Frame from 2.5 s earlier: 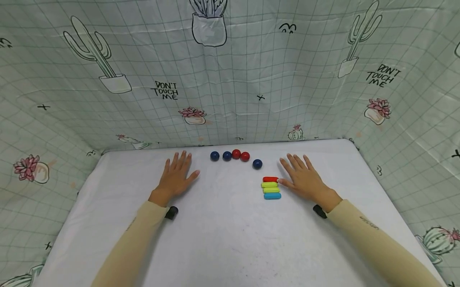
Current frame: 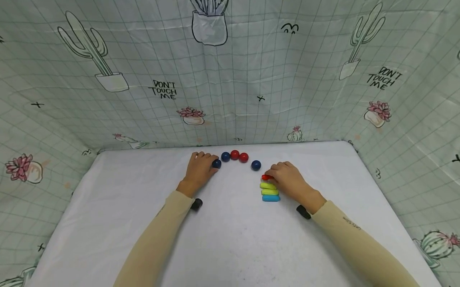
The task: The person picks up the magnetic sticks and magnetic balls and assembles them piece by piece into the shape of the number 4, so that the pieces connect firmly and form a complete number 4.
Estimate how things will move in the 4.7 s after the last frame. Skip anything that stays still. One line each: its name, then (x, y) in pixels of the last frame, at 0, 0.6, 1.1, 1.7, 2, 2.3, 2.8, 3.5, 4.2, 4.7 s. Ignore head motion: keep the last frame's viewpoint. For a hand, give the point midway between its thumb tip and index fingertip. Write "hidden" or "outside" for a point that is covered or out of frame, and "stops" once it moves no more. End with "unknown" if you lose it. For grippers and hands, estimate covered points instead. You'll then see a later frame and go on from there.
dark blue magnetic ball: (216, 163) (219, 179) (224, 191) (226, 195) (225, 196) (221, 196) (214, 195) stops
red magnetic stick: (267, 177) (255, 183) (243, 190) (237, 194) (236, 195) (235, 194) (228, 193) stops
dark blue magnetic ball: (256, 165) (256, 165) (256, 165) (256, 165) (256, 165) (256, 165) (256, 165) (255, 165) (255, 169) (253, 179)
left hand: (220, 163) (221, 179) (226, 190) (229, 194) (228, 196) (224, 195) (217, 194) stops
right hand: (268, 178) (257, 183) (245, 189) (239, 192) (239, 194) (242, 186) (259, 171) (259, 168) (257, 170) (254, 179)

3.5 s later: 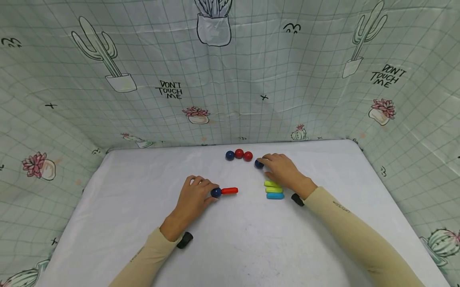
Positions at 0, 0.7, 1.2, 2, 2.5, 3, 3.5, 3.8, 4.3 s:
red magnetic stick: (230, 191) (230, 190) (231, 190) (233, 191) (234, 191) (232, 192) (230, 194) (227, 196) (225, 199)
dark blue magnetic ball: (259, 163) (259, 168) (257, 177) (250, 189) (248, 190) (245, 191) (243, 194) (240, 199) (236, 205)
right hand: (263, 167) (261, 169) (258, 177) (251, 189) (248, 190) (246, 191) (244, 195) (240, 199) (236, 205)

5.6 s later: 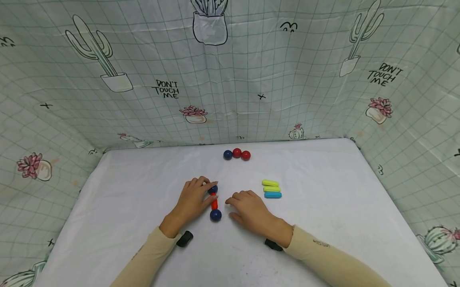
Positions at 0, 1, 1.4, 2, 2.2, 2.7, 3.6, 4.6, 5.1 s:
yellow-green magnetic stick: (270, 183) (270, 183) (268, 181) (267, 179) (263, 183) (243, 204) (228, 213) stops
left hand: (219, 190) (218, 190) (218, 190) (218, 189) (218, 190) (218, 190) (219, 190) (219, 199) (220, 216)
right hand: (230, 208) (271, 179) (273, 180) (271, 179) (267, 183) (248, 202) (232, 210) (231, 212) (237, 204)

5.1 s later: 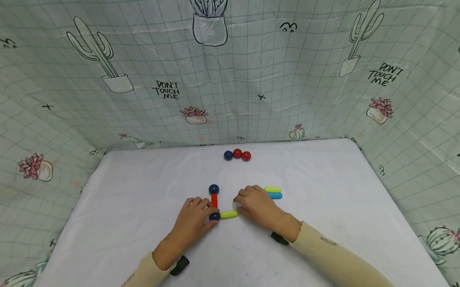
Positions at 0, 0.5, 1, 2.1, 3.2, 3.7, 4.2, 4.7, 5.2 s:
red magnetic ball: (247, 156) (247, 156) (247, 156) (247, 157) (247, 186) (244, 205) (241, 210) stops
right hand: (238, 204) (253, 173) (254, 158) (249, 157) (249, 186) (246, 205) (242, 210) stops

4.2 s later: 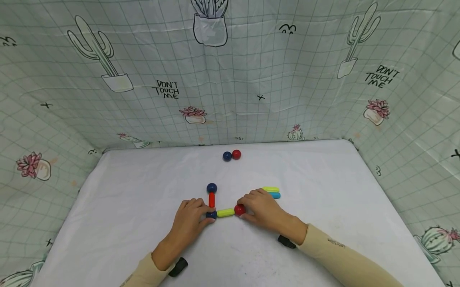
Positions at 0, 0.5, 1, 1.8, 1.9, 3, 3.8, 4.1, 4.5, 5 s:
right hand: (241, 209) (240, 211) (240, 212) (241, 212) (242, 212) (267, 190) stops

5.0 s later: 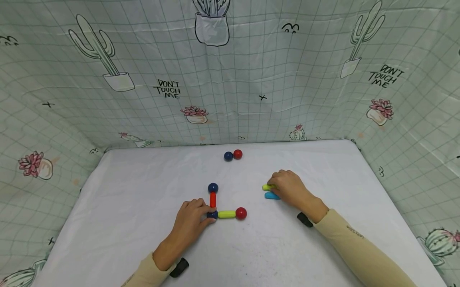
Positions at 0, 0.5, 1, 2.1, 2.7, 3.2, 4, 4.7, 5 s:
yellow-green magnetic stick: (268, 187) (268, 185) (263, 184) (243, 189) (242, 195) (242, 197) stops
right hand: (270, 187) (269, 186) (265, 185) (245, 189) (243, 191) (243, 192) stops

